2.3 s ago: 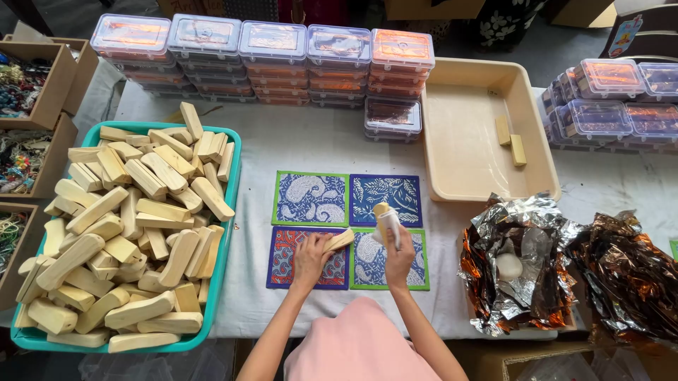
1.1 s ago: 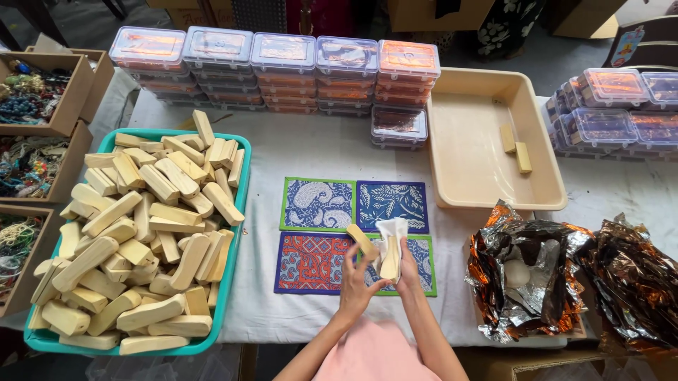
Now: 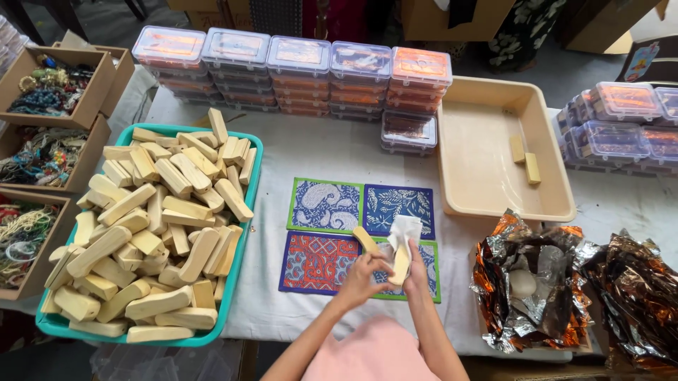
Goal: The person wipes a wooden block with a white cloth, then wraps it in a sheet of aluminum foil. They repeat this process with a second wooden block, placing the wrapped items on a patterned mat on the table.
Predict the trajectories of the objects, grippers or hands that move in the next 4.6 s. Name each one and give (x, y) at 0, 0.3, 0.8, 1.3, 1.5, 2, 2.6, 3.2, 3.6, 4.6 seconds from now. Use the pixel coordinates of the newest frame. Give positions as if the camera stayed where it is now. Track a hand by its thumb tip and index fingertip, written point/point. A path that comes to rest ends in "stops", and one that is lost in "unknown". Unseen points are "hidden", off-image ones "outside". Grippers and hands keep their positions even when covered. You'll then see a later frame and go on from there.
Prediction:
white cloth: (405, 230) (376, 243) (392, 239) (383, 235) (369, 254) (395, 236) (393, 230) (376, 242) (394, 239) (382, 237)
pale wooden block: (400, 265) (372, 251) (386, 261) (386, 257) (370, 238) (388, 259) (392, 269) (360, 244) (390, 268) (377, 256)
left hand: (393, 283)/(387, 267) (376, 270)/(353, 230) (369, 256)/(371, 246) (392, 284)/(377, 240) (377, 264)/(351, 223) (367, 250)/(365, 226) (392, 298)/(388, 272) (355, 241)/(337, 220) (388, 291)/(392, 271) (377, 270)/(369, 246)
right hand: (412, 240)/(398, 237) (380, 246)/(375, 240) (402, 245)/(395, 248) (396, 245)/(381, 239) (378, 247)/(370, 242) (406, 241)/(398, 241) (408, 237)/(394, 236) (380, 245)/(373, 243) (404, 245)/(394, 244) (383, 252)/(379, 244)

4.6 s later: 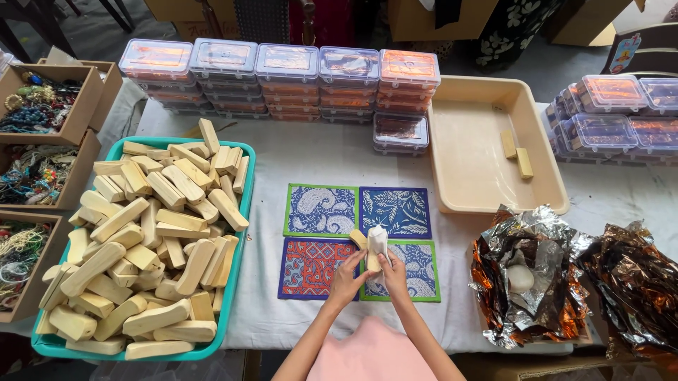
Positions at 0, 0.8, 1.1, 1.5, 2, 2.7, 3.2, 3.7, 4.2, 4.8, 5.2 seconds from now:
white cloth: (378, 240) (347, 237) (277, 242) stops
pale wooden block: (374, 259) (373, 238) (375, 244) (377, 245) (360, 248) (383, 237) (369, 240) (378, 244) (377, 252) (379, 252) (364, 250)
pale wooden block: (359, 239) (359, 239) (359, 239) (365, 246) (354, 253) (329, 237) (358, 244) (353, 242) (366, 249) (370, 248) (363, 245)
left hand: (374, 274)/(365, 250) (352, 253)/(344, 242) (279, 256)/(264, 250) (308, 260)/(297, 252) (351, 258)/(352, 247) (324, 243)/(327, 235) (360, 254)/(355, 239) (358, 251)/(352, 238) (371, 259)/(363, 243) (377, 262)/(354, 241) (354, 259)/(353, 235)
right hand: (379, 255)/(375, 247) (375, 255)/(363, 244) (372, 258)/(379, 239) (380, 257)/(384, 243) (364, 263)/(365, 248) (380, 249)/(389, 234) (367, 255)/(374, 240) (383, 253)/(386, 233) (388, 249)/(374, 244) (389, 249)/(372, 242) (381, 250)/(391, 233)

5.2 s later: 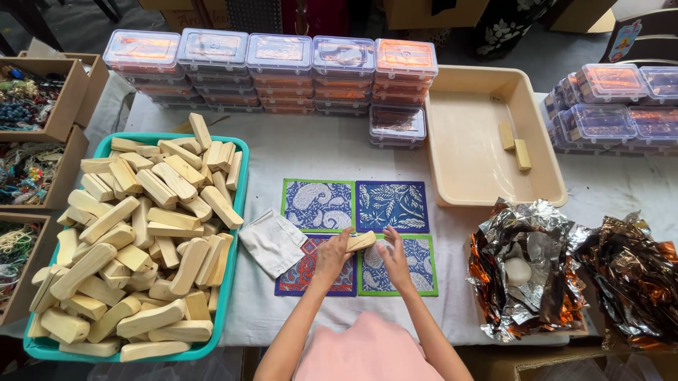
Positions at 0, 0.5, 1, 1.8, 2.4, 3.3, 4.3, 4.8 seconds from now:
left hand: (351, 253)/(350, 228) (343, 254)/(341, 233) (339, 248)/(348, 228) (341, 249)/(347, 229) (343, 248)/(346, 228) (337, 249)/(343, 230) unknown
right hand: (379, 244)/(389, 226) (367, 249)/(359, 232) (371, 249)/(366, 232) (372, 251)/(369, 234) (370, 250)/(371, 234) (367, 253)/(365, 233) (368, 270)/(384, 234) (367, 269)/(383, 234)

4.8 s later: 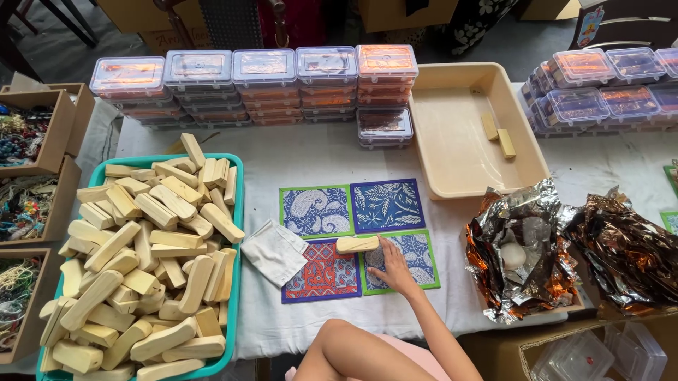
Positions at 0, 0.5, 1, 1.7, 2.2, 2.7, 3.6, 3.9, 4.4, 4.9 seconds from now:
silver and copper foil sheet: hidden hidden (522, 220) (530, 212) (534, 207) (555, 211) (398, 224) (375, 229) (355, 231) (328, 228)
right hand: (368, 271)/(380, 235) (379, 269)/(393, 235) (528, 248)/(528, 241) (505, 244)/(519, 235) (503, 256)/(528, 236) (508, 263)/(530, 245) (418, 256)/(445, 223) (390, 270)/(386, 245) (380, 267)/(368, 254) (379, 253)/(395, 223)

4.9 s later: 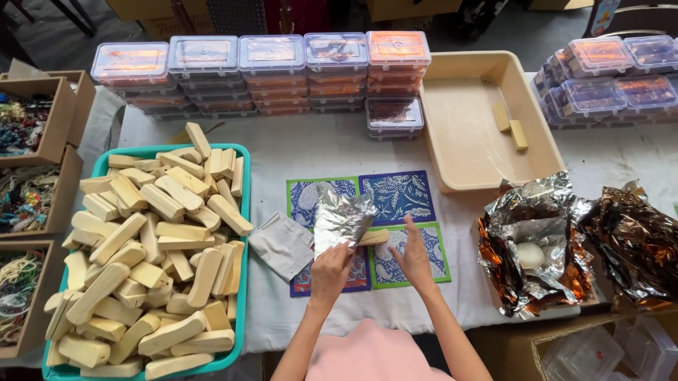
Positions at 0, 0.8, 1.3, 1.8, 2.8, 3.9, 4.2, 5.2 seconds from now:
pale wooden block: (374, 239) (393, 249) (377, 223) (368, 234) (375, 243) stops
pale wooden block: (373, 234) (396, 244) (380, 217) (368, 228) (372, 236) stops
silver and copper foil sheet: (341, 220) (345, 213) (346, 212) (355, 208) stops
left hand: (356, 256)/(350, 247) (350, 260)/(365, 240) (381, 282)/(383, 251) (373, 280)/(378, 251) (365, 253)/(360, 233) (371, 263)/(368, 260) (368, 256)/(363, 251) (361, 248)/(365, 235)
right hand: (391, 245)/(408, 215) (399, 262)/(407, 246) (383, 239)/(387, 226) (376, 243)/(378, 228) (382, 247)/(376, 225) stops

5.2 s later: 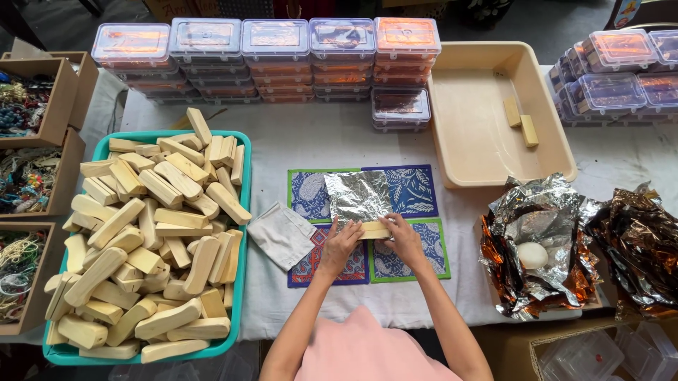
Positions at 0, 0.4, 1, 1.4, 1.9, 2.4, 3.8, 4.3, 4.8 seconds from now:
silver and copper foil sheet: (358, 201) (361, 202) (360, 203) (362, 214) stops
left hand: (359, 241)/(363, 228) (353, 246)/(361, 233) (357, 245)/(359, 232) (357, 245)/(356, 234) (356, 240)/(351, 237) (359, 239)/(354, 228) (364, 248)/(362, 231) (353, 247)/(359, 221) (353, 248)/(357, 225)
right hand: (383, 242)/(379, 216) (378, 248)/(377, 223) (378, 246)/(377, 221) (379, 245)/(378, 231) (377, 241)/(381, 234) (377, 239)/(378, 235) (373, 251)/(371, 228) (375, 246)/(369, 220) (375, 245)/(367, 223)

